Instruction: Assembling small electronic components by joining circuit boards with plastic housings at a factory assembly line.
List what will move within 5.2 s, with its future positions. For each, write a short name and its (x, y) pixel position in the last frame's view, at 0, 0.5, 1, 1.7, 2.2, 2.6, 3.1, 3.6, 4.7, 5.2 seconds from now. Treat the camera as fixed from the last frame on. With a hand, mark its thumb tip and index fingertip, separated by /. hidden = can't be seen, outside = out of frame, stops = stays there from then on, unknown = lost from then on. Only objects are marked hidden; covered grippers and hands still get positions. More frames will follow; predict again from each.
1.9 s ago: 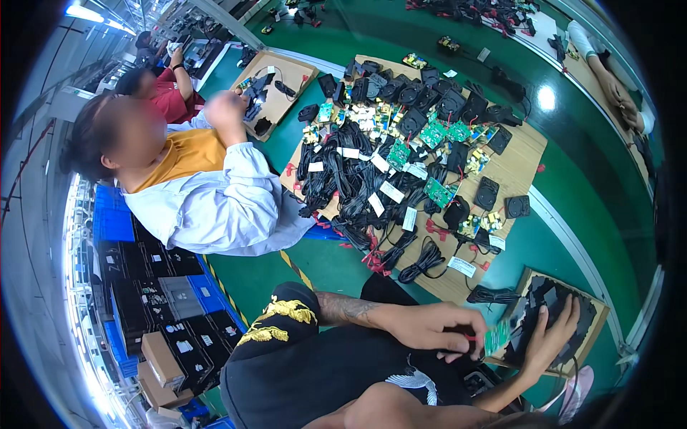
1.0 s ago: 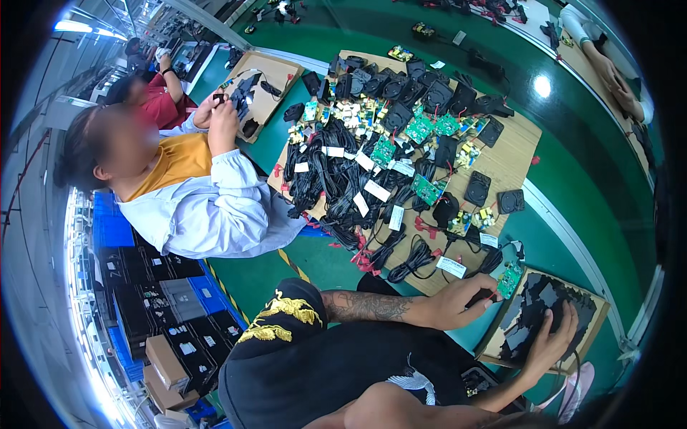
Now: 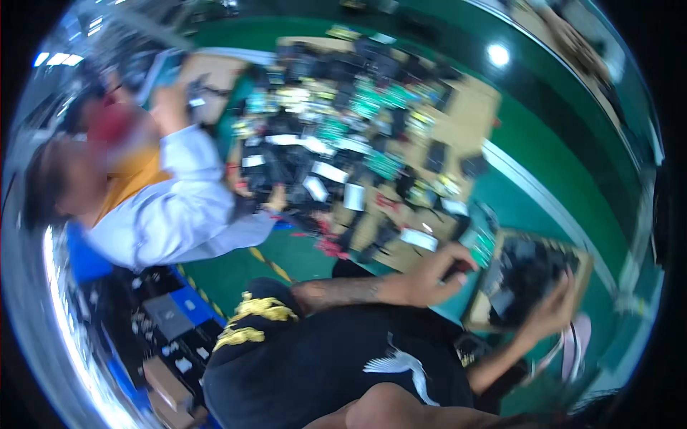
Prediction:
black adapter housing with wired circuit board and cable: (472, 258) (472, 250) (471, 251) (469, 251) (469, 254) (470, 254) (443, 276) (460, 291) (441, 278) (440, 283)
thin black insulating sheet: (517, 268) (493, 267) (468, 267) (459, 264) (457, 263) hidden hidden hidden hidden hidden
left hand: (461, 280)/(468, 261) (457, 286)/(478, 242) (455, 285)/(481, 239) (450, 284)/(483, 246) (461, 274)/(476, 244) (464, 275)/(472, 251) (443, 292)/(452, 272) (440, 290)/(453, 278) (431, 269)/(446, 256) (439, 281)/(457, 258)
right hand: (562, 275)/(566, 268) (499, 268)/(511, 254) (475, 271)/(483, 262) (474, 271)/(477, 262) (494, 273)/(518, 245) (483, 275)/(533, 248) (455, 290)/(465, 261) (456, 300)/(470, 282) (430, 300)/(464, 267) (436, 296)/(454, 280)

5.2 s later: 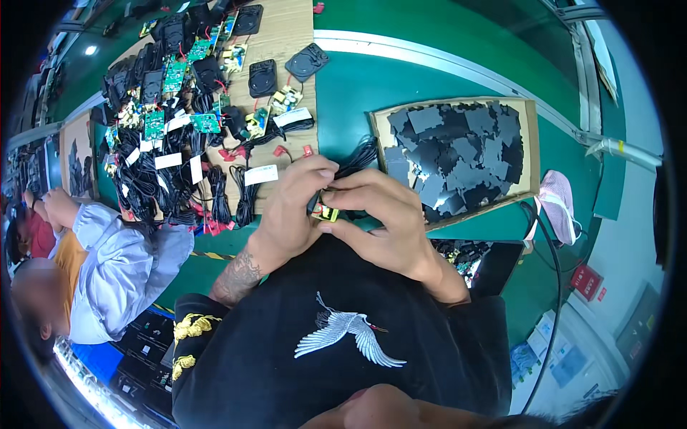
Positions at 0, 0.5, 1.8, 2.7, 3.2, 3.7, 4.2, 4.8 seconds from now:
black adapter housing with wired circuit board and cable: (323, 208) (335, 213) (335, 210) (335, 219) (340, 214) (340, 200) stops
left hand: (333, 204)/(323, 172) (348, 209)/(339, 179) (352, 207)/(326, 194) (344, 215)/(335, 198) (355, 222)/(333, 195) (352, 230)/(336, 180) (348, 199)/(339, 170) (364, 213)/(343, 176)
right hand: (328, 225)/(331, 199) (334, 231)/(346, 198) (336, 225)/(346, 210) (337, 233)/(340, 216) (338, 229)/(343, 211) (345, 217)/(349, 195) stops

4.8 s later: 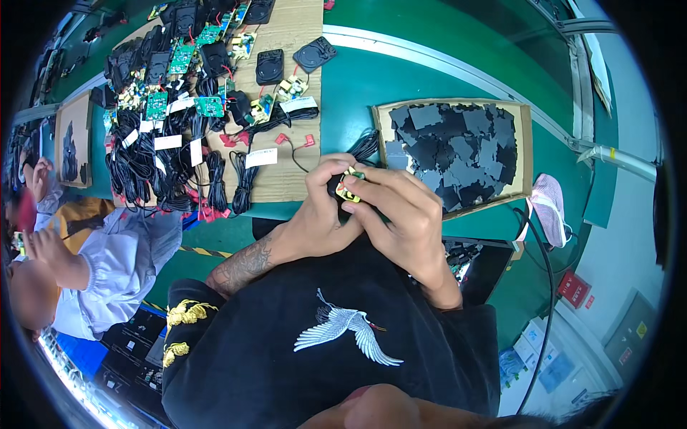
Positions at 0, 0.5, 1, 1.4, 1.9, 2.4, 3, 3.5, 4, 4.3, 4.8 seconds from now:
black adapter housing with wired circuit board and cable: (346, 187) (338, 183) (339, 188) (339, 186) (340, 189) (337, 181) (329, 184) (341, 186) (329, 192) (330, 179) (500, 44)
left hand: (364, 205)/(347, 165) (358, 211)/(337, 164) (351, 214)/(337, 167) (355, 214)/(339, 167) (356, 207)/(340, 166) (356, 200)/(339, 164) (350, 218)/(333, 169) (368, 225)/(341, 163) (361, 217)/(339, 166) (358, 185)/(350, 164) (519, 77)/(534, 42)
right hand: (352, 205)/(355, 182) (346, 202)/(346, 180) (351, 209)/(347, 188) (348, 205)/(346, 183) (349, 205)/(349, 186) (348, 199)/(351, 178) (350, 207)/(350, 184) (358, 200)/(355, 184) (360, 224)/(345, 190) (415, 183)/(406, 143) (466, 107)/(467, 100)

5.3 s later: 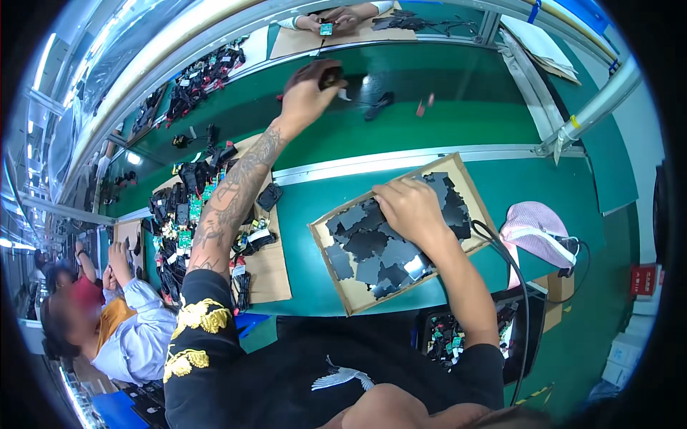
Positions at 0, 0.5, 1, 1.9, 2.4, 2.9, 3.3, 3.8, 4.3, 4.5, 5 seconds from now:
black adapter housing with wired circuit board and cable: (327, 77) (224, 130) stops
black adapter housing with wired circuit board and cable: (238, 240) (238, 240) (240, 236) (224, 235) (321, 281) (276, 331) (279, 252) (322, 177) (317, 180) (307, 178) (315, 186)
thin black insulating sheet: hidden hidden hidden hidden hidden hidden hidden (352, 223) (323, 201) (311, 192) (326, 188)
left hand: (343, 82)/(337, 65) (263, 100)/(259, 97) (250, 226)/(243, 216) (220, 272)/(209, 260) (320, 310)/(310, 297) (244, 335)/(286, 333) (288, 267)/(292, 248) (332, 180)/(335, 170) (323, 187)/(328, 168) (316, 186)/(317, 166) (330, 201)/(323, 175)
right hand: (383, 197)/(382, 190) (380, 201)/(379, 193) (382, 196)/(381, 188) (383, 197)/(380, 192) (306, 310)/(313, 273) (294, 301)/(269, 290) (345, 232)/(356, 206) (354, 222)/(359, 216) (322, 199)/(317, 188) (320, 198)/(316, 188) (328, 188)/(317, 168)

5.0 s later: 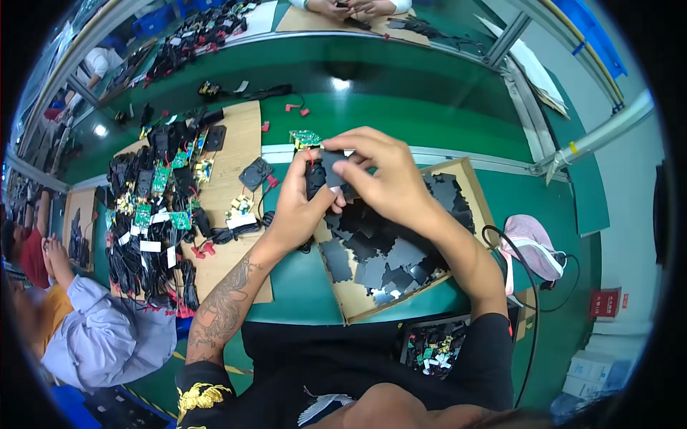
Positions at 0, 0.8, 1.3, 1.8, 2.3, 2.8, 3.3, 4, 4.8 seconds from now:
black adapter housing with wired circuit board and cable: (316, 166) (318, 174) (307, 168) (307, 212) (324, 195) (308, 197) (308, 174) (317, 178) (313, 182)
thin black insulating sheet: (334, 168) (321, 186) (315, 192) (295, 217) hidden hidden hidden hidden hidden
left hand: (330, 186)/(324, 156) (341, 204)/(330, 151) (312, 168)/(321, 153) (304, 212)/(324, 212) (313, 194)/(321, 190) (296, 182)/(300, 157) (302, 173)/(297, 148) (317, 188)/(310, 156) (314, 186)/(304, 159)
right hand: (337, 168)/(326, 143) (330, 172)/(325, 152) (331, 180)/(315, 161) (334, 215)/(315, 195) (336, 200)/(328, 183) (323, 205)/(316, 188) (317, 193)/(319, 170) (321, 200)/(333, 184) (318, 200)/(317, 177)

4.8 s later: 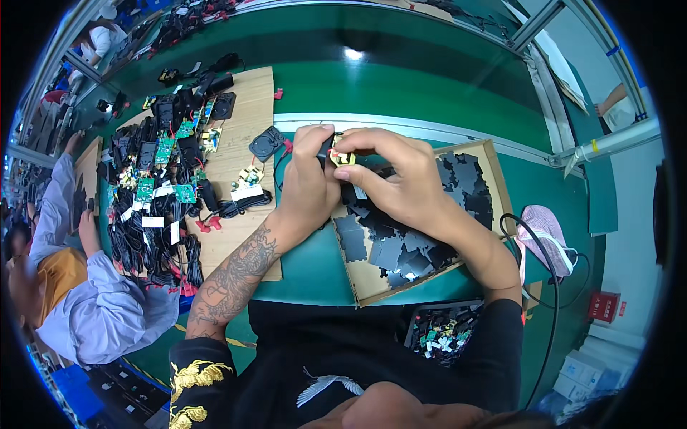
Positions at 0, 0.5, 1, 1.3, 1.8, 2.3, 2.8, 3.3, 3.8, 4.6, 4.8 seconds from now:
black adapter housing with wired circuit board and cable: (338, 153) (336, 160) (336, 169) (334, 166) (343, 160) (338, 161) (330, 155) (325, 149) (330, 156) (321, 168) (327, 170)
left hand: (336, 158)/(330, 127) (342, 164)/(331, 130) (338, 165)/(330, 141) (338, 164)/(329, 140) (343, 169)/(332, 140) (364, 181)/(331, 141) (342, 160)/(327, 130) (338, 154)/(324, 125) (353, 176)/(320, 135) (353, 191)/(312, 146) (358, 190)/(319, 145)
right hand: (343, 173)/(344, 147) (340, 181)/(341, 156) (339, 187)/(339, 154) (340, 183)/(340, 155) (350, 175)/(351, 154) (345, 180)/(340, 155) (353, 164)/(340, 140) (352, 164)/(337, 138) (349, 170)/(338, 134) (338, 182)/(326, 154) (345, 182)/(332, 155)

